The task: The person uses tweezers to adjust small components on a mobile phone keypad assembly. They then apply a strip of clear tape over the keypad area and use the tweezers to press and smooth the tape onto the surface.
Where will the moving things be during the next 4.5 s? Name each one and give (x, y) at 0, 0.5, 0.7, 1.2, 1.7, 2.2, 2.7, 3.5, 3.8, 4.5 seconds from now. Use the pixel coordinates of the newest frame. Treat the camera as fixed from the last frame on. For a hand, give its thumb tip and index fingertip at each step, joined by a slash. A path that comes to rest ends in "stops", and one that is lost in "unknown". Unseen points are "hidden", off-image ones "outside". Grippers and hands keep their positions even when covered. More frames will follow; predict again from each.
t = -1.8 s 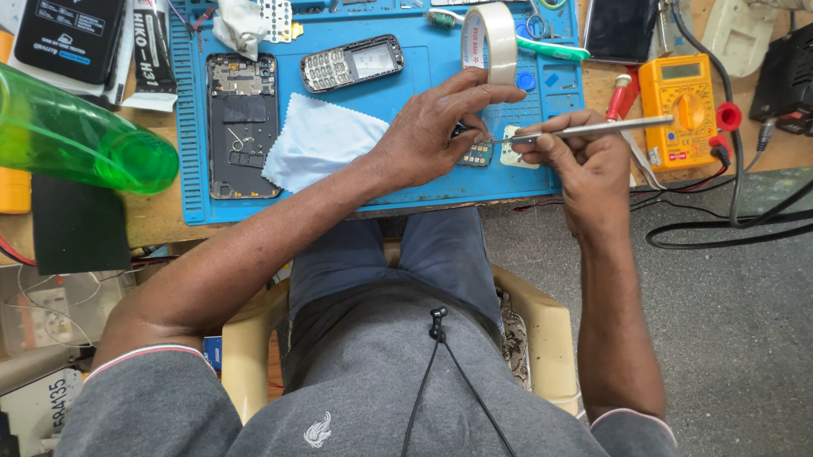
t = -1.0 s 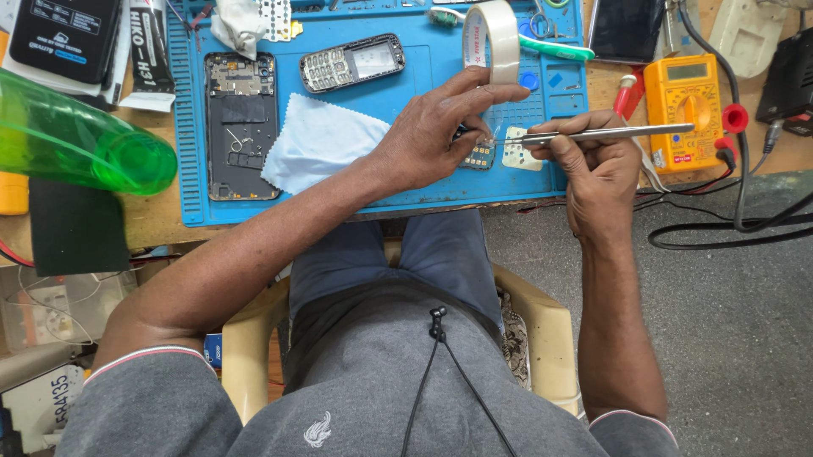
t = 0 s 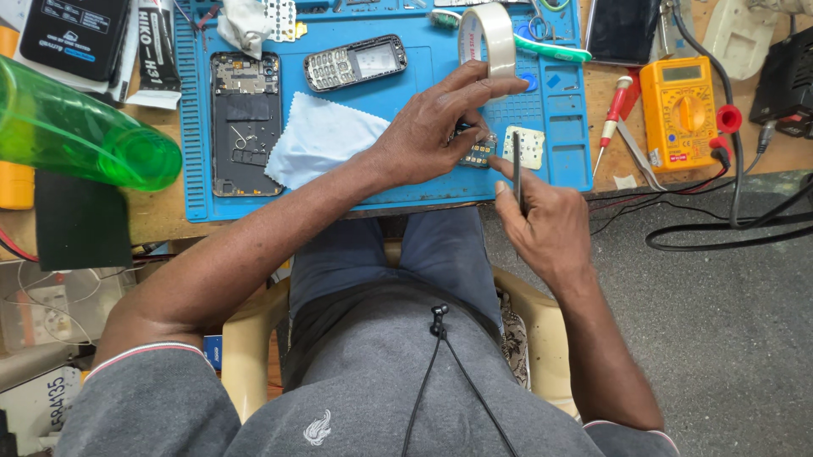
long steel tweezers: (517, 171) (506, 175) (507, 173) (504, 172) (628, 155) (586, 157) (583, 149) (587, 111) (579, 98) (578, 96)
left hand: (478, 131)/(522, 81) (472, 132)/(522, 85) (468, 136)/(520, 90) (465, 135)/(517, 90) (481, 142)/(515, 100) (479, 143)/(505, 105) (478, 140)/(501, 106) (475, 141)/(502, 104) stops
right hand: (501, 183)/(497, 159) (493, 188)/(488, 162) (492, 186)/(488, 160) (491, 185)/(486, 158) (615, 139)/(571, 143) (528, 154)/(542, 143) (528, 149)/(539, 136) (534, 127)/(542, 116) (533, 115)/(537, 107) (530, 113)/(535, 106)

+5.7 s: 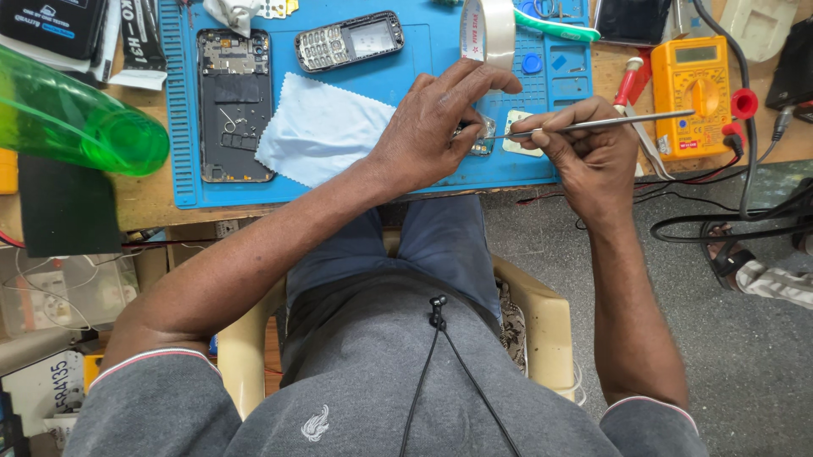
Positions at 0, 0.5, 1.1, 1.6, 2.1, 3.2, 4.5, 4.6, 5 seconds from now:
roll of clear tape: (488, 30) (488, 34) (488, 36) (487, 39) (486, 40) (486, 39) (518, 75) (517, 82) (518, 106)
long steel tweezers: (598, 124) (556, 218) (538, 226) (552, 215) (584, 173) (581, 177) (609, 60) (612, 71) (606, 123)
left hand: (478, 128)/(509, 87) (479, 128)/(511, 89) (462, 136)/(511, 91) (468, 137)/(512, 89) (461, 133)/(510, 90) (448, 139)/(513, 89) (448, 134)/(472, 110) (447, 132)/(470, 109) (451, 124)/(476, 105)
right hand: (539, 129)/(553, 121) (514, 182)/(526, 190) (502, 188)/(515, 196) (509, 187)/(522, 188) (533, 164)/(548, 157) (534, 164)/(547, 159) (514, 103)/(561, 48) (512, 116)/(560, 62) (505, 157)/(558, 100)

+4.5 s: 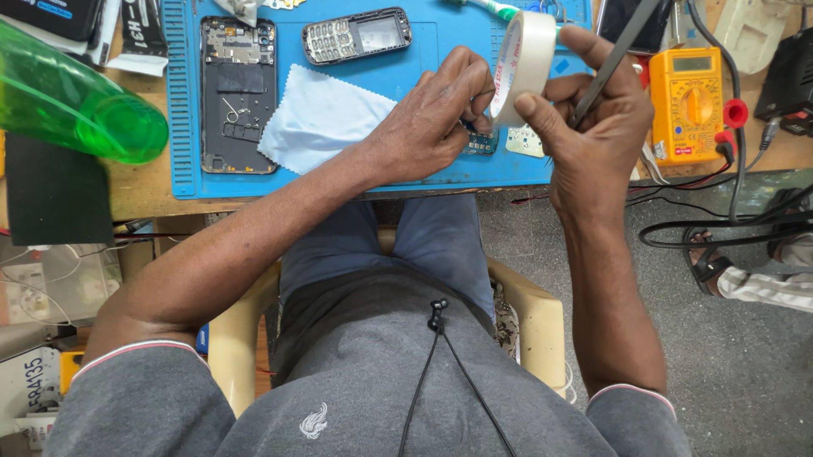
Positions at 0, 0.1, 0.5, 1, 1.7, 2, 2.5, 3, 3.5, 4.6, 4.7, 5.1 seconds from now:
roll of clear tape: (523, 70) (522, 77) (522, 101) (510, 164) (495, 194) (480, 203) (474, 217) (483, 223) (478, 170) (487, 162) (494, 160) (505, 155)
long steel tweezers: (614, 58) (617, 68) (615, 120) (561, 226) (523, 257) (485, 283) (471, 303) (463, 300) (477, 264) (528, 221) (606, 152) (598, 89)
phone circuit board with screen: (474, 138) (474, 138) (469, 140) (473, 141) (483, 124) (470, 125) (466, 127) (474, 129) (467, 98) (460, 89) (463, 85) (472, 88)
left hand: (450, 128)/(476, 104) (449, 125)/(474, 103) (453, 118)/(479, 99) (459, 131)/(484, 120) (458, 139)/(482, 141) (442, 149)/(475, 150) (437, 156)/(490, 132) (446, 152)/(485, 116) (462, 125)/(481, 82) (450, 140)/(491, 116) (454, 142)/(491, 114) (459, 145)/(500, 109)
right hand: (518, 98)/(567, 45) (516, 111)/(565, 58) (508, 152)/(562, 97) (486, 212)/(521, 180) (474, 232)/(487, 225) (473, 240)/(478, 230) (464, 244)/(466, 232) (453, 253)/(458, 231) (461, 229)/(479, 194) (526, 190)/(547, 155) (579, 144)/(618, 97) (520, 169)/(533, 106)

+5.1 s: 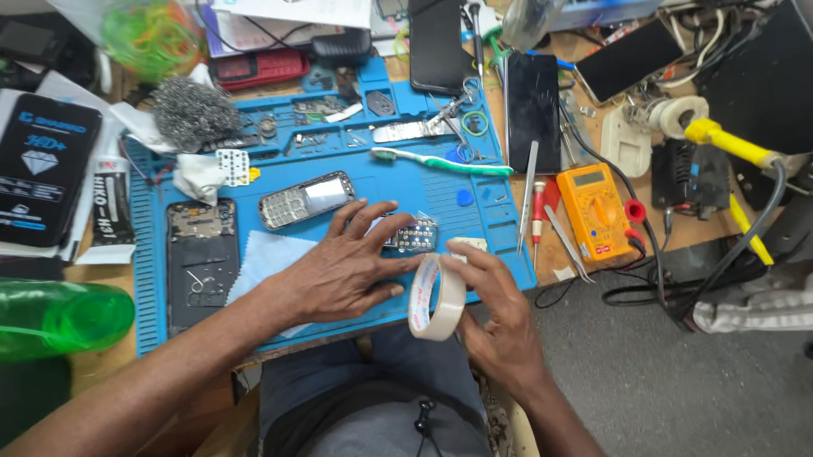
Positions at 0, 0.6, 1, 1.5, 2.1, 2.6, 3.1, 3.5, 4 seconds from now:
roll of clear tape: (437, 297) (411, 301) (405, 310) (413, 298) (411, 297) (403, 303) (390, 305) (391, 311) (390, 319)
small steel scissors: (452, 112) (452, 112) (439, 138) (473, 106) (501, 278) (477, 312) (456, 319) (444, 316) (444, 319)
left hand: (398, 290)/(426, 257) (397, 271)/(415, 252) (387, 297)/(407, 268) (395, 276)/(412, 252) (406, 278)/(417, 250) (405, 288)/(409, 262) (405, 299)/(402, 266) (407, 310)/(405, 272) (408, 316)/(407, 284)
right hand: (453, 307)/(448, 260) (468, 127)/(456, 91) (447, 148)/(446, 137) (480, 138)/(479, 124) (498, 299)/(494, 277) (510, 328)/(488, 316) (473, 343)/(481, 344) (463, 338)/(474, 346) (466, 339)/(471, 346)

